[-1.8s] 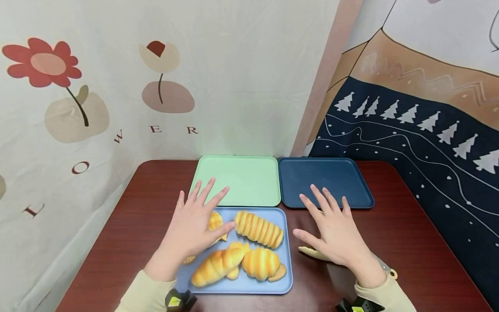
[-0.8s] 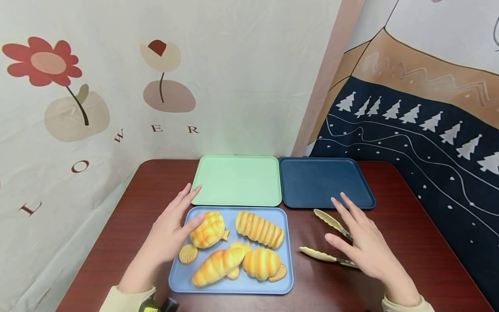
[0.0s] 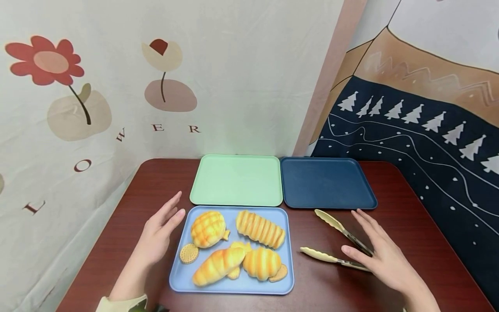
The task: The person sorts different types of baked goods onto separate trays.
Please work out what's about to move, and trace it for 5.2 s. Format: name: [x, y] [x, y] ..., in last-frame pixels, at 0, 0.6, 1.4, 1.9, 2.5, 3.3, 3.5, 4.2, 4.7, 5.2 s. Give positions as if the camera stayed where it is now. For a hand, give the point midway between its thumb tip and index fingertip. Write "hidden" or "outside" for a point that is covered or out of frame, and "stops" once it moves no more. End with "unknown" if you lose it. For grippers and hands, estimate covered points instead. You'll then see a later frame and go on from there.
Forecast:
metal tongs with cream tips: [348, 247] [348, 247] [348, 247] [348, 247] [348, 247] [345, 241] [344, 241] [334, 241] [325, 238] [314, 238]
left hand: [175, 202] [175, 209] [180, 218] [180, 223] [180, 225] stops
right hand: [341, 227] [343, 236] [338, 245] [337, 247] [337, 250] [337, 241] [335, 240] [324, 238] [314, 238] [304, 236]

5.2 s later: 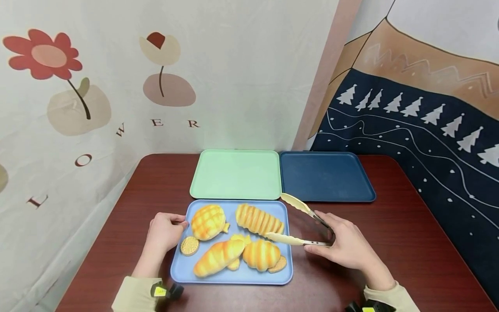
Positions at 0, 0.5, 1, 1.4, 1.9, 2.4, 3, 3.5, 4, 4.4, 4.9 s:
metal tongs with cream tips: [312, 229] [306, 230] [303, 231] [303, 234] [303, 234] [303, 233] [302, 230] [301, 222] [301, 212] [301, 206] [298, 199]
ridged oblong bread roll: [260, 221] [260, 221] [260, 221] [260, 221] [259, 221] [259, 221] [257, 218] [257, 213] [257, 202] [258, 196] [258, 189]
right hand: [303, 229] [296, 230] [295, 232] [294, 235] [294, 235] [294, 234] [293, 230] [293, 223] [294, 214] [293, 207] [291, 201]

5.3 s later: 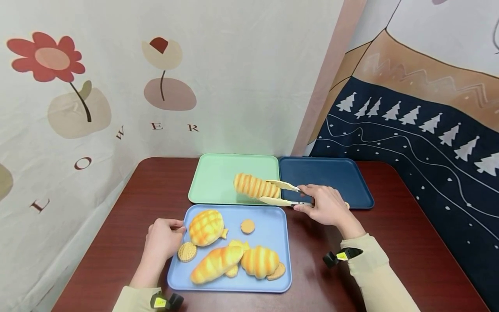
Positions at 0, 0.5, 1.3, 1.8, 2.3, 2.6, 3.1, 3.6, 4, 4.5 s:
metal tongs with cream tips: [296, 197] [296, 193] [293, 192] [294, 191] [296, 192] [297, 198] [301, 201] [303, 212] [304, 224] [305, 239]
right hand: [289, 198] [288, 194] [286, 193] [287, 191] [289, 192] [290, 198] [295, 201] [296, 212] [299, 225] [298, 240]

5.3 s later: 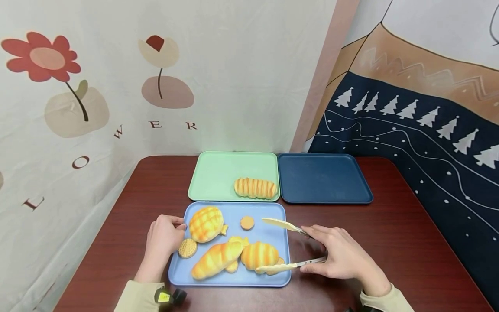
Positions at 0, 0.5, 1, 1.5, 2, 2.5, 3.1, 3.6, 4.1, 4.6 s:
metal tongs with cream tips: [300, 248] [298, 253] [298, 255] [298, 254] [299, 252] [299, 241] [299, 223] [298, 207] [296, 187] [293, 177]
small round striped croissant: [260, 256] [260, 256] [260, 256] [260, 256] [260, 253] [261, 243] [260, 224] [261, 207] [260, 184] [260, 175]
right hand: [294, 248] [289, 256] [289, 258] [290, 257] [290, 255] [291, 244] [292, 226] [291, 210] [290, 189] [287, 178]

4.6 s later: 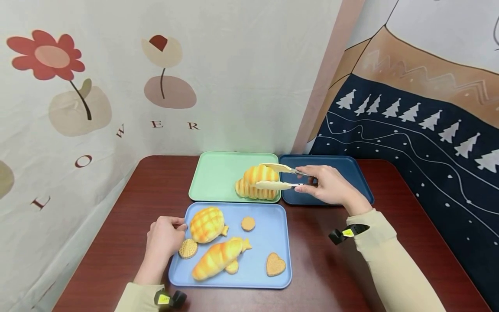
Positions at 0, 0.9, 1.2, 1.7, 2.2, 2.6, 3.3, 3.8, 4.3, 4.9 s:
metal tongs with cream tips: [295, 179] [290, 167] [290, 166] [287, 164] [287, 165] [289, 166] [294, 165] [294, 169] [291, 175] [288, 186]
small round striped croissant: [261, 176] [260, 164] [262, 162] [261, 161] [262, 162] [263, 163] stops
right hand: [289, 180] [284, 167] [283, 166] [282, 163] [282, 164] [284, 164] [288, 164] [287, 170] [285, 174] [281, 185]

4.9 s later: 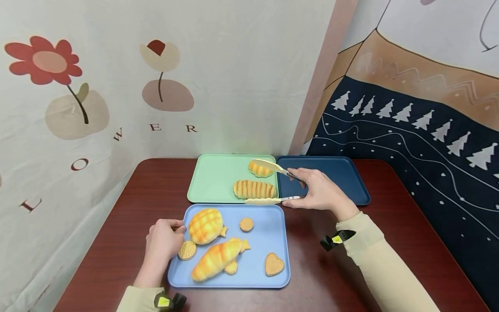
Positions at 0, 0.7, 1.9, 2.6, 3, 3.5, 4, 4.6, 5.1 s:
metal tongs with cream tips: [285, 186] [276, 203] [267, 234] [262, 241] [261, 241] [261, 242] [262, 240] [268, 229] [270, 216]
long tapered golden bread: [217, 259] [217, 259] [217, 259] [217, 259] [217, 259] [217, 259] [217, 257] [219, 240] [221, 222]
right hand: [278, 186] [269, 203] [257, 237] [253, 245] [253, 246] [252, 245] [254, 243] [260, 233] [264, 219]

